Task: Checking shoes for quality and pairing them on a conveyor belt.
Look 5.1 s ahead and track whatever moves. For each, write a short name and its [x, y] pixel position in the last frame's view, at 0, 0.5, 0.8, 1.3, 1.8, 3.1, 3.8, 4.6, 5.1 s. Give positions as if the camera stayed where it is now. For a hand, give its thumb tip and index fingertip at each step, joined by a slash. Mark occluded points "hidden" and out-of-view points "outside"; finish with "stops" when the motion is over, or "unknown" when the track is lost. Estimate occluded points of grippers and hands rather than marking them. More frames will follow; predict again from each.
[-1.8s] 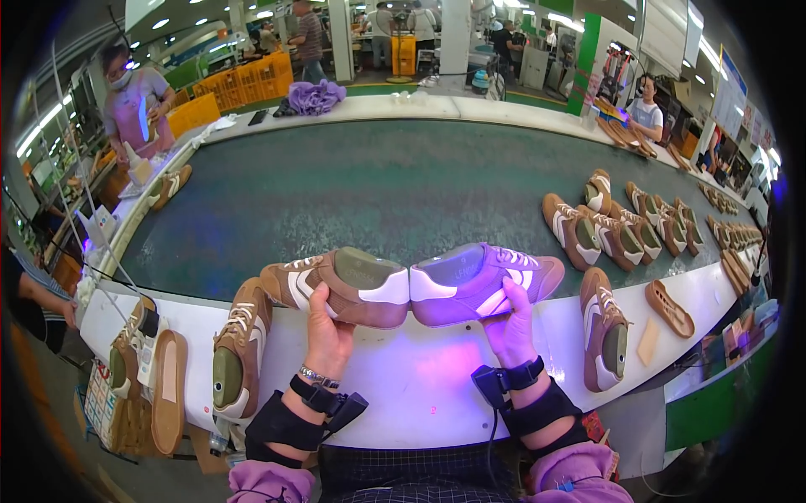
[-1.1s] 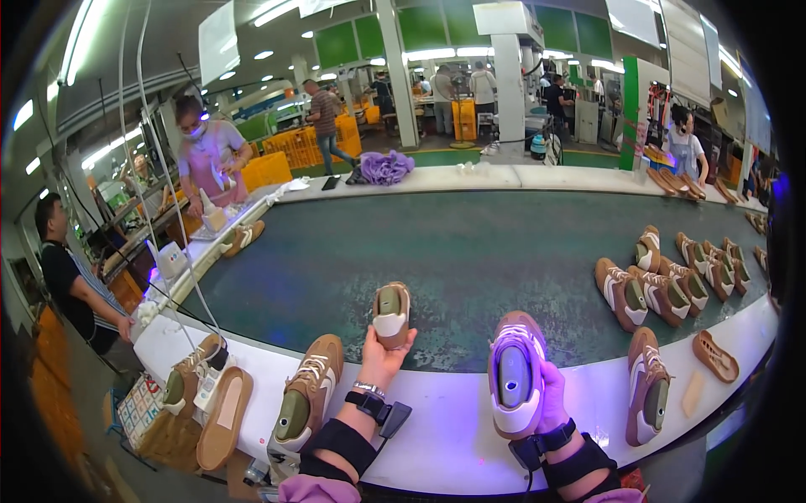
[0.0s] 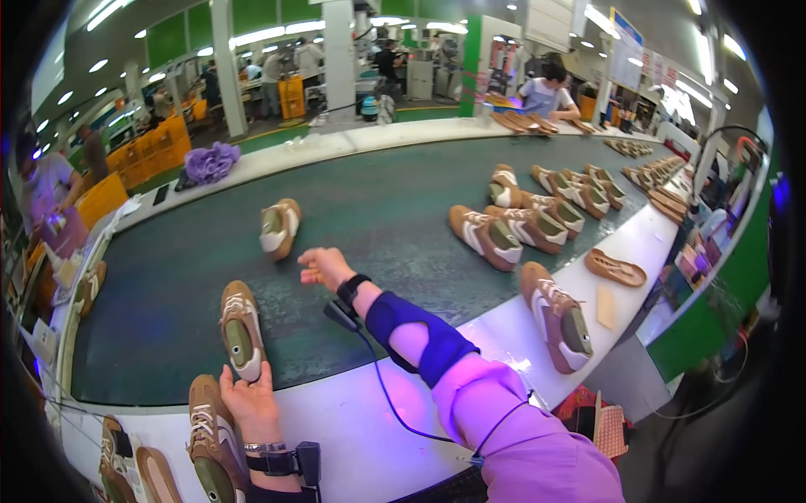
brown sneaker with white stripes: [485, 236] [485, 236] [476, 236] [472, 241] [450, 252] [508, 361] stops
left hand: [220, 367]/[240, 358] [265, 359]/[284, 357] [280, 361]/[295, 359] [282, 370]/[299, 367] [276, 366]/[289, 364] [259, 377]/[278, 369] [283, 364]/[311, 360] [262, 424]/[268, 413] [236, 463]/[244, 445]
right hand: [302, 255]/[302, 258] [451, 246]/[451, 258] [504, 220]/[506, 226] [463, 252]/[478, 250] [454, 250]/[445, 251] [565, 345]/[562, 341] [547, 350]/[543, 341] unknown

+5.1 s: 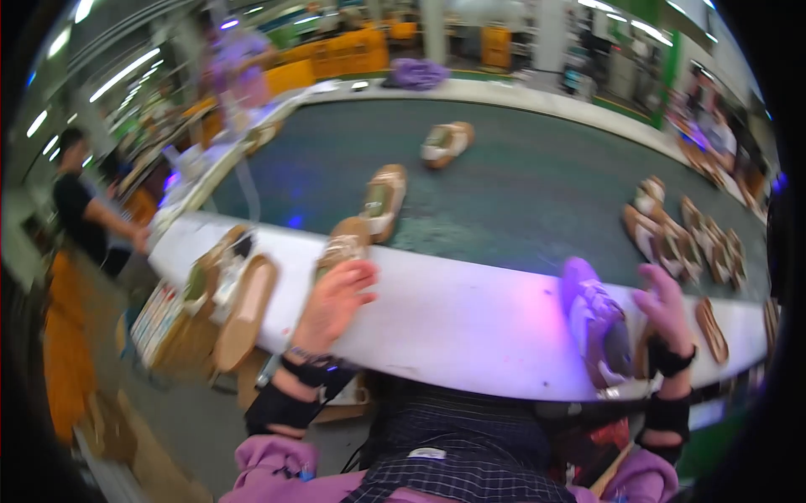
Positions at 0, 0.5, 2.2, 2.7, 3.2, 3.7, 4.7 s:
brown sneaker with white stripes: [594, 321] [598, 323] [630, 327] stops
brown sneaker with white stripes: [651, 239] [651, 239] [651, 239] [636, 244] [620, 226] [516, 282] [484, 319]
left hand: [350, 272]/[365, 264] [444, 254]/[463, 251] [527, 264]/[524, 260] [505, 247]/[508, 251] [551, 246]/[556, 251] [501, 266]/[522, 268] [472, 284]/[491, 290]
right hand: [639, 297]/[645, 270] [627, 352]/[641, 321] [688, 255]/[692, 259] [645, 254]/[651, 253] [640, 230]/[631, 233] [668, 326]/[679, 302] [662, 344]/[662, 331]

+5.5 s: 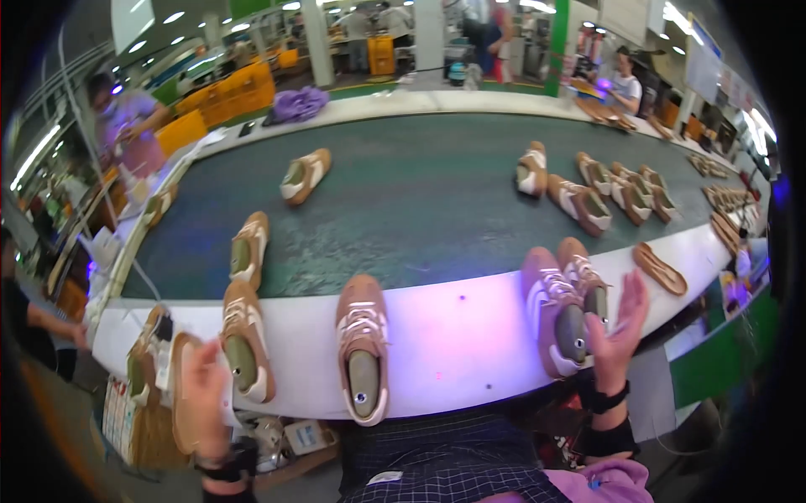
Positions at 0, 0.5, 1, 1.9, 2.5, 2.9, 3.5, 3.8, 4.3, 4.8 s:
brown sneaker with white stripes: [553, 311] [553, 311] [553, 311] [553, 311] [553, 311] [553, 311] [553, 311] [562, 308] [482, 320] [365, 333]
brown sneaker with white stripes: [361, 347] [361, 347] [361, 347] [361, 347] [361, 347] [361, 347] [361, 347] [370, 339] [353, 332] [306, 321]
brown sneaker with white stripes: [146, 355] [146, 356] [151, 353] [108, 379] [396, 175] [392, 29] stops
left hand: [242, 375]/[237, 349] [147, 376]/[130, 358] [160, 371]/[142, 350] [136, 437]/[104, 402] [389, 179]/[374, 174] [397, 116]/[391, 113] [385, 386]/[362, 313] [407, 404]/[375, 345] [343, 366]/[342, 323] [310, 365]/[297, 329]
right hand: [603, 319]/[643, 278] [513, 338]/[525, 302] [488, 333]/[489, 302] [447, 313]/[445, 294] [492, 326]/[475, 321] [490, 337]/[482, 325] [584, 328]/[588, 300] [579, 331]/[592, 295] [486, 353]/[503, 302] [499, 349]/[521, 302]

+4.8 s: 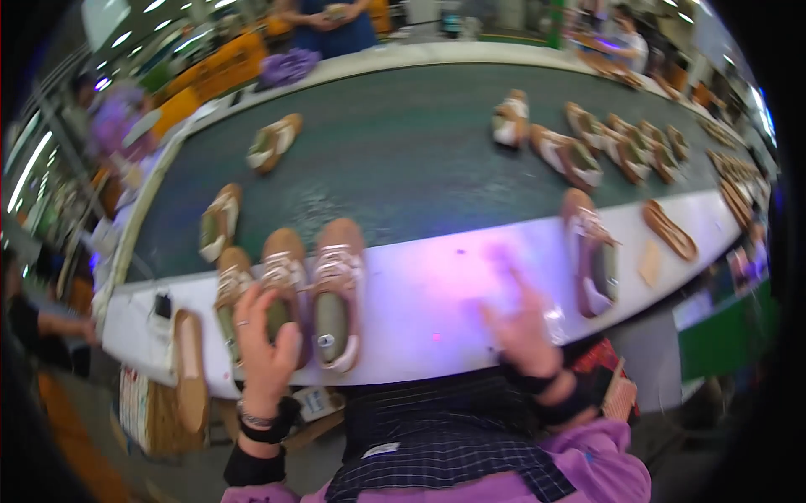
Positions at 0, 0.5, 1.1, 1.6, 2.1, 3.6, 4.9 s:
brown sneaker with white stripes: [589, 251] [589, 249] [467, 256] [466, 254] [493, 240] [505, 249] [512, 224]
brown sneaker with white stripes: [338, 293] [339, 292] [409, 263] [410, 265] [414, 258] [424, 292] [424, 292]
left hand: [285, 330]/[270, 295] [352, 326]/[317, 279] [380, 232]/[363, 222] [396, 218]/[394, 213] [403, 231]/[392, 186] [528, 330]/[451, 228] [527, 310]/[459, 246]
right hand: [477, 305]/[498, 253] [596, 282]/[597, 254] [503, 239]/[508, 220] [470, 210]/[467, 196] [506, 220]/[500, 163] [529, 260]/[491, 212] [546, 191]/[534, 182]

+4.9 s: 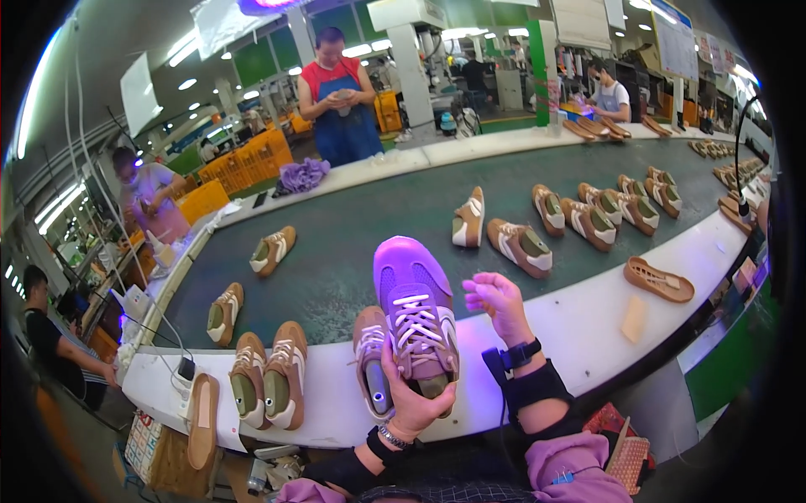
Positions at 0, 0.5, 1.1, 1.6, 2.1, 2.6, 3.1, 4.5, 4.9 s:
brown sneaker with white stripes: [417, 321] [326, 258] [349, 227] [391, 241] [393, 192] stops
brown sneaker with white stripes: [341, 99] [341, 99] [341, 99] [341, 99] [341, 99] [341, 99] [367, 273] [465, 327] [447, 342]
left hand: [451, 386]/[387, 337] [365, 327]/[312, 276] [365, 258]/[352, 238] [384, 233]/[392, 230] [404, 206]/[382, 195] [408, 209]/[386, 197] [367, 218]/[345, 217] [435, 365]/[447, 324] [455, 426]/[410, 353]
right hand: [480, 286]/[475, 279] [487, 280]/[477, 284] [482, 289]/[479, 294] [478, 325]/[471, 329] [480, 328]/[478, 329] [486, 330]/[485, 331] [494, 330]/[494, 330] [496, 359]/[451, 335] [494, 371]/[438, 343]

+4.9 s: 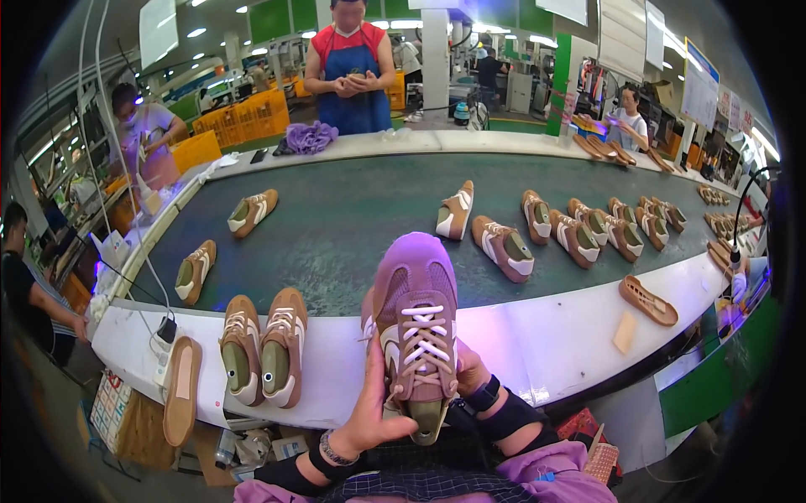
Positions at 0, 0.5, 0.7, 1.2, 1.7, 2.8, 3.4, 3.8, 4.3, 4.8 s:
brown sneaker with white stripes: [371, 321] [371, 321] [371, 321] [371, 321] [371, 321] [371, 321] [371, 321] [371, 321] [418, 338] [457, 333]
brown sneaker with white stripes: [417, 329] [343, 300] [339, 309] [327, 318] [341, 333] [357, 330] [357, 320] [355, 332] [356, 345] [356, 345]
brown sneaker with white stripes: [456, 210] [456, 210] [456, 210] [456, 210] [456, 210] [455, 204] [457, 216] [470, 289] [480, 341] [487, 335]
left hand: [413, 414]/[379, 334] [407, 382]/[323, 301] [369, 366]/[326, 285] [327, 307]/[327, 289] [311, 343]/[330, 326] [369, 377]/[349, 340] [369, 369]/[354, 338] [357, 397]/[367, 359] [415, 388]/[377, 341] [453, 374]/[423, 343]
right hand: [459, 367]/[407, 328] [393, 317]/[381, 277] [362, 323]/[366, 282] [339, 335]/[352, 294] [423, 308]/[422, 285] [445, 228]/[457, 217] [460, 212]/[463, 216] [499, 287]/[480, 291] [513, 312]/[515, 293] [483, 304]/[478, 296]

